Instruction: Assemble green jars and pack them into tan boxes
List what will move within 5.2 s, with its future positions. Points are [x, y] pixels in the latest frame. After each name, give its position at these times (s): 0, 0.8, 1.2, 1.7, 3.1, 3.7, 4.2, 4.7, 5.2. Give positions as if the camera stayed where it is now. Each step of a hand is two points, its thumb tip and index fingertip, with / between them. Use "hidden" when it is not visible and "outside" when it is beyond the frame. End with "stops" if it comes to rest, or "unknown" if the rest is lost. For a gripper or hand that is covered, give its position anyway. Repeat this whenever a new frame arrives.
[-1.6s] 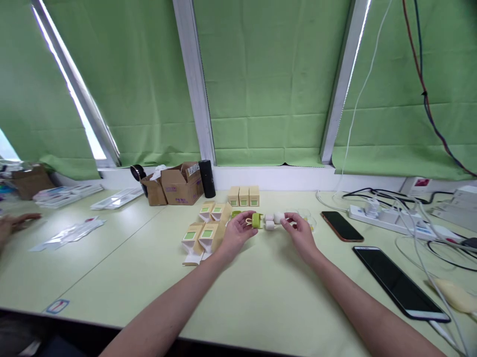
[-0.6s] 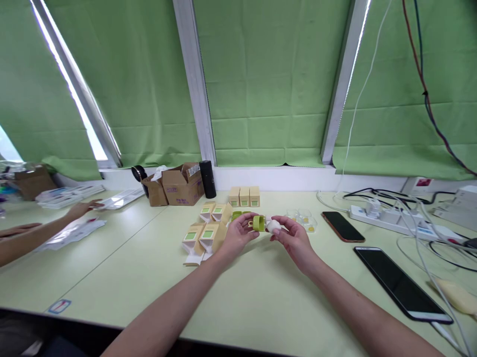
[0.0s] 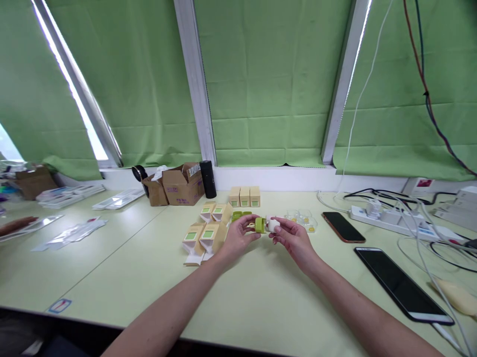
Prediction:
white jar insert: [274, 225] [272, 231] [272, 231] [272, 230] [269, 234] [266, 234] stops
left hand: [263, 236]/[259, 218] [266, 242]/[265, 224] [266, 241]/[265, 225] [269, 239]/[268, 217] [267, 234]/[270, 218] [270, 233]/[268, 218] [272, 234]/[270, 219] [272, 234]/[270, 220] [268, 231]/[265, 216]
right hand: [274, 227]/[271, 219] [269, 230]/[268, 228] [269, 228]/[268, 222] [270, 226]/[271, 223] [269, 239]/[263, 227] [271, 237]/[261, 227] [272, 237]/[261, 228] [271, 238]/[260, 229] [271, 238]/[263, 224]

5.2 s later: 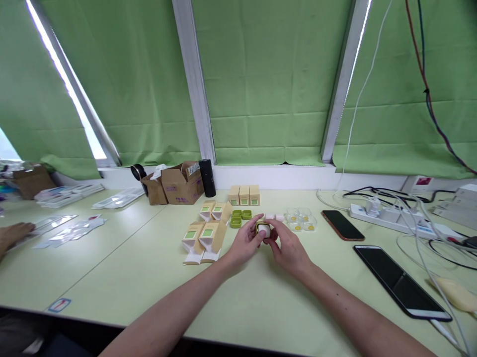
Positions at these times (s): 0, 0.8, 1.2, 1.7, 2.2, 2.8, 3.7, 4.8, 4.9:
green jar lid with gold ring: [263, 228] [266, 229] [264, 229] [258, 220] [255, 218] [254, 218] [250, 216] [254, 220] [254, 220]
white jar insert: [264, 231] hidden hidden hidden [260, 222] [258, 221] [255, 219] [259, 223] [259, 224]
clear jar base: [295, 224] [295, 224] [295, 224] [293, 226] [283, 231] [275, 235] [278, 226] [266, 233] [265, 233]
left hand: [268, 230]/[265, 215] [259, 236]/[270, 221] [264, 236]/[267, 219] [259, 222]/[260, 220] [256, 218]/[257, 225] [256, 217]/[255, 223] [251, 213]/[252, 225] [255, 217]/[254, 227] [256, 218]/[255, 227]
right hand: [270, 237]/[263, 222] [272, 222]/[271, 222] [275, 223]/[270, 229] [292, 222]/[286, 219] [294, 236]/[288, 236] [286, 242]/[280, 235] [283, 223]/[279, 215] [265, 235]/[270, 224] [265, 234]/[271, 223]

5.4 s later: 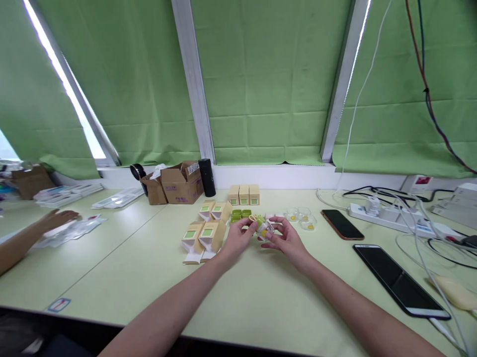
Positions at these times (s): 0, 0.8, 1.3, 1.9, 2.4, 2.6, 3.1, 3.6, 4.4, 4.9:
green jar lid with gold ring: [259, 225] [261, 227] [263, 230] [266, 226] [267, 225] [268, 224] [274, 220] [268, 228] [262, 232] [263, 236]
clear jar base: [265, 232] [266, 232] [266, 235] [267, 233] [267, 232] [268, 230] [274, 226] [270, 226] [262, 240] [263, 243]
left hand: [260, 222]/[261, 227] [264, 226]/[265, 226] [266, 229]/[265, 225] [264, 232]/[261, 220] [264, 231]/[262, 221] [260, 227]/[261, 218] [258, 224]/[260, 220] [270, 237]/[263, 218] [262, 241]/[263, 227] [265, 245]/[265, 232]
right hand: [266, 233]/[271, 222] [267, 234]/[270, 222] [264, 240]/[267, 224] [268, 232]/[270, 219] [268, 231]/[270, 222] [275, 225]/[272, 219] [283, 219]/[277, 217] [271, 233]/[277, 214] [277, 224]/[281, 214] [276, 225]/[279, 215]

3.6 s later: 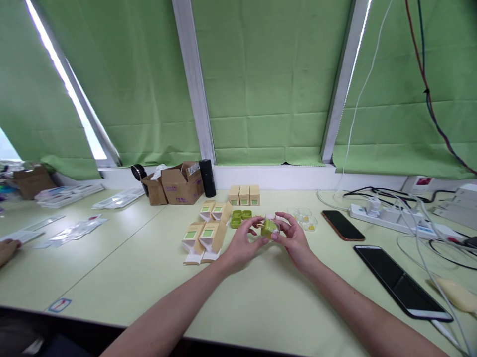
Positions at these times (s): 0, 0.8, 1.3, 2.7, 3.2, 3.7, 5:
clear jar base: [271, 227] [263, 241] stops
tan box with green label: [212, 235] [212, 235] [212, 235] [214, 232] [259, 210] [275, 211] [255, 206]
left hand: [270, 238]/[264, 218] [263, 242]/[264, 228] [265, 246]/[265, 233] [223, 243]/[221, 232] [260, 223]/[265, 211] [266, 224]/[264, 201] [257, 222]/[246, 201]
right hand: [272, 234]/[277, 215] [278, 225]/[282, 214] [277, 226]/[280, 216] [276, 227]/[278, 216] [269, 227]/[269, 218] [278, 220]/[281, 215] [278, 230]/[279, 212]

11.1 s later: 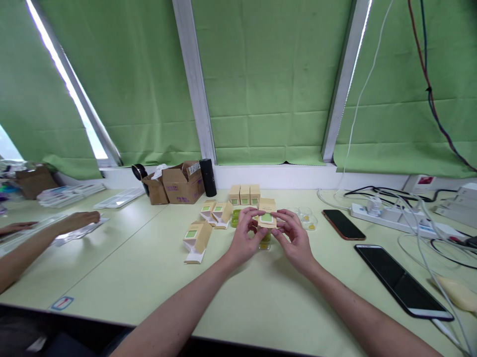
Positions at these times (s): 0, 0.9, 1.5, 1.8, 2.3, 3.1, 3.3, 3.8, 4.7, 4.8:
green jar lid with gold ring: [265, 238] [265, 238] [265, 238] [265, 238] [263, 236] [276, 232] [277, 232] [276, 232] [288, 212] [285, 213]
clear jar base: [265, 246] [265, 246] [265, 246] [265, 246] [264, 244] [276, 240] [276, 240] [275, 240] [280, 212] [278, 213]
tan box with green label: [267, 215] [267, 214] [268, 208] [259, 208] [249, 210] [258, 230] [259, 230] [258, 230] [266, 238] [267, 239]
left hand: [268, 227]/[265, 215] [266, 226]/[265, 217] [264, 226]/[262, 208] [259, 221]/[253, 206] [252, 217]/[242, 206] [256, 240]/[255, 223] [257, 231]/[250, 214] [254, 220]/[258, 217] [254, 232]/[259, 215] [255, 233]/[262, 217]
right hand: [274, 229]/[272, 215] [274, 227]/[271, 217] [271, 232]/[270, 212] [269, 239]/[267, 213] [270, 241]/[262, 225] [281, 238]/[279, 230] [281, 238]/[279, 230] [281, 239]/[279, 230] [287, 219]/[292, 207] [286, 222]/[289, 209]

